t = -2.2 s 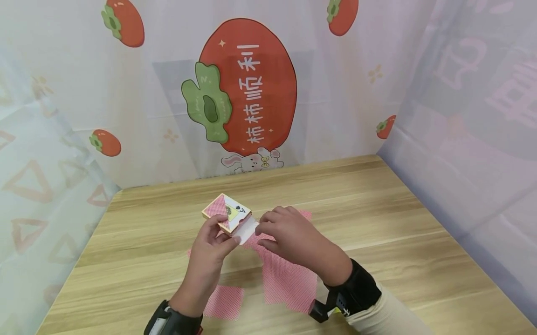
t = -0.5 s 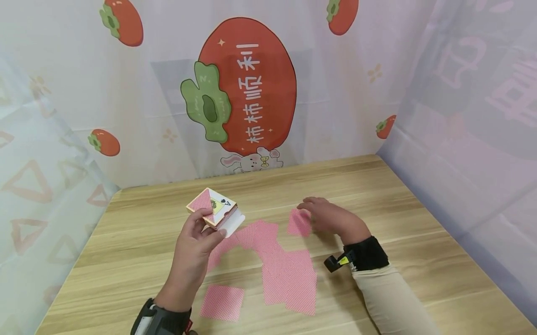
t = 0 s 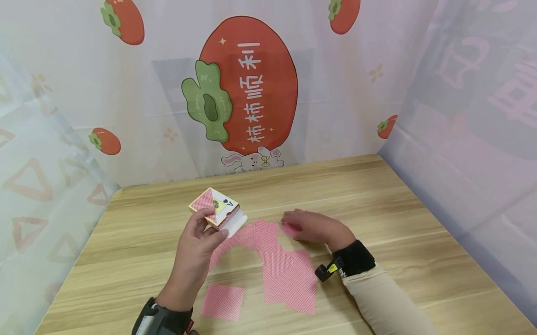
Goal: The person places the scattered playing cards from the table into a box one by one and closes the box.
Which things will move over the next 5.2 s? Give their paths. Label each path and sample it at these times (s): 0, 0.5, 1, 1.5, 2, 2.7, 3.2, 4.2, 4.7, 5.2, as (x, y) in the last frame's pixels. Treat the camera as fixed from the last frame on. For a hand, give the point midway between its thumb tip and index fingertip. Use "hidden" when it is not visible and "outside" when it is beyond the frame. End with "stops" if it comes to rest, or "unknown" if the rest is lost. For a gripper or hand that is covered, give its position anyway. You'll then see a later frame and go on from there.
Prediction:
pink-backed playing card: (292, 229) (289, 236) (290, 240) (290, 240) (287, 238) (286, 241) (286, 237) (285, 237) (281, 223) (276, 217)
right hand: (283, 231) (283, 240) (288, 244) (289, 244) (284, 241) (280, 241) (286, 239) (276, 233) (275, 224) (269, 217)

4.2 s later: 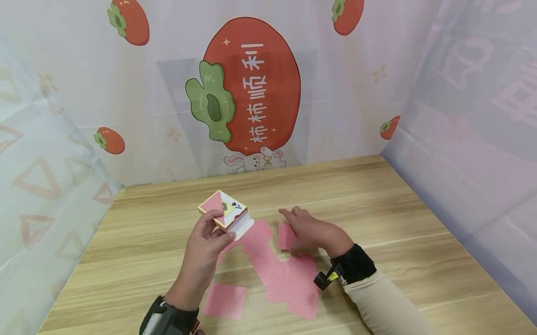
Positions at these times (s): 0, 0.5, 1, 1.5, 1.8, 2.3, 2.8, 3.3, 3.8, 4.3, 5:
playing card box: (223, 210) (224, 210) (222, 211) (224, 212) (228, 213) (232, 215) (232, 214) (233, 216) (233, 216) (245, 220) (236, 214)
pink-backed playing card: (288, 236) (283, 223) (279, 217) (269, 225) (264, 227) (259, 229) (257, 228) (255, 232) (254, 233) hidden hidden
left hand: (224, 226) (223, 226) (223, 225) (225, 226) (229, 228) (235, 231) (235, 231) (236, 231) (237, 231) (246, 240) (235, 233)
right hand: (279, 233) (278, 224) (272, 217) (261, 229) (257, 235) (252, 237) (250, 235) (245, 238) (253, 244) (262, 233) (255, 236)

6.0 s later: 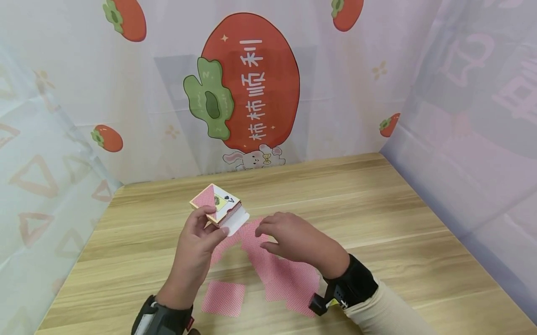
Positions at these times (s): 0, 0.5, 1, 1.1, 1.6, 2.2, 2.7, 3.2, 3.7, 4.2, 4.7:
pink-backed playing card: (301, 297) (301, 297) (301, 297) (301, 297) (302, 296) (285, 280) (280, 272) (278, 268) (277, 268) (274, 272) (283, 280)
right hand: (256, 245) (262, 255) (289, 274) (295, 278) (297, 283) (280, 281) (276, 274) (277, 265) (276, 264) (271, 271) (283, 277)

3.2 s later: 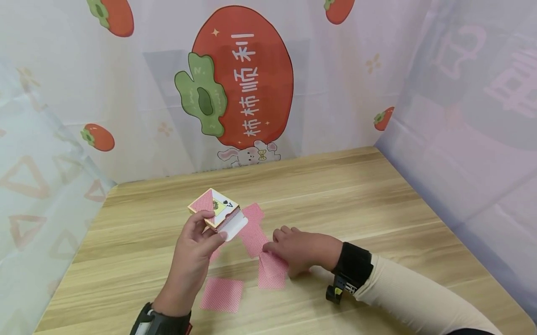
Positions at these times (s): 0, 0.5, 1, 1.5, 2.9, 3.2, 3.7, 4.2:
playing card box: (214, 208) (217, 204) (220, 202) (217, 204) (222, 213) (224, 213) stops
pink-backed playing card: (274, 265) (273, 265) (270, 269) (279, 276) (263, 231) (260, 228) (252, 228) (249, 232)
left hand: (215, 226) (219, 222) (220, 219) (219, 220) (223, 231) (226, 231) (230, 231) (233, 231)
right hand: (274, 262) (272, 261) (268, 267) (279, 273) (254, 233) (250, 229) (244, 227) (238, 228)

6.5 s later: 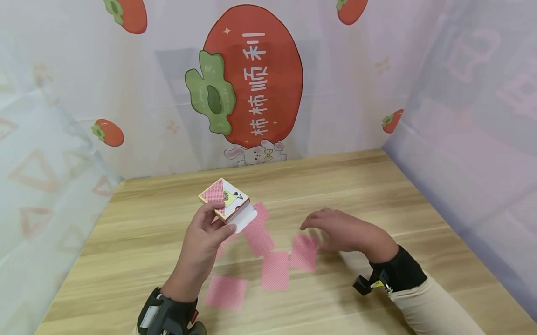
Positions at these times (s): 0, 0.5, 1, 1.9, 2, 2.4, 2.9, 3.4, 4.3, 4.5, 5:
pink-backed playing card: (304, 253) (306, 259) (305, 259) (308, 257) (308, 256) (308, 256) (303, 262) (300, 265) (276, 218) (269, 212) (264, 212)
right hand: (307, 240) (302, 255) (302, 259) (310, 259) (310, 260) (310, 260) (303, 274) (304, 273) (272, 232) (265, 223) (259, 221)

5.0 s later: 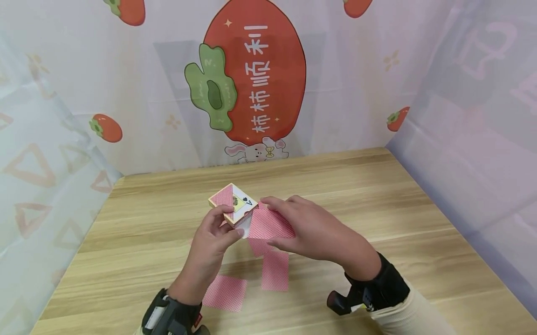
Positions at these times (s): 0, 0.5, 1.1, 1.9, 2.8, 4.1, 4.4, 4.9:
playing card box: (233, 205) (236, 205) (235, 206) (235, 206) (245, 210) (206, 215) stops
pink-backed playing card: (270, 223) (266, 223) (261, 222) (259, 224) hidden hidden hidden hidden
pink-backed playing card: (263, 213) (263, 213) (263, 213) (263, 213) (263, 213) (263, 213) (253, 220) (253, 224)
left hand: (233, 223) (237, 225) (239, 225) (239, 224) (246, 231) (208, 229) stops
right hand: (261, 224) (256, 222) (254, 221) (250, 228) (256, 222) (258, 220) (250, 225) (250, 230)

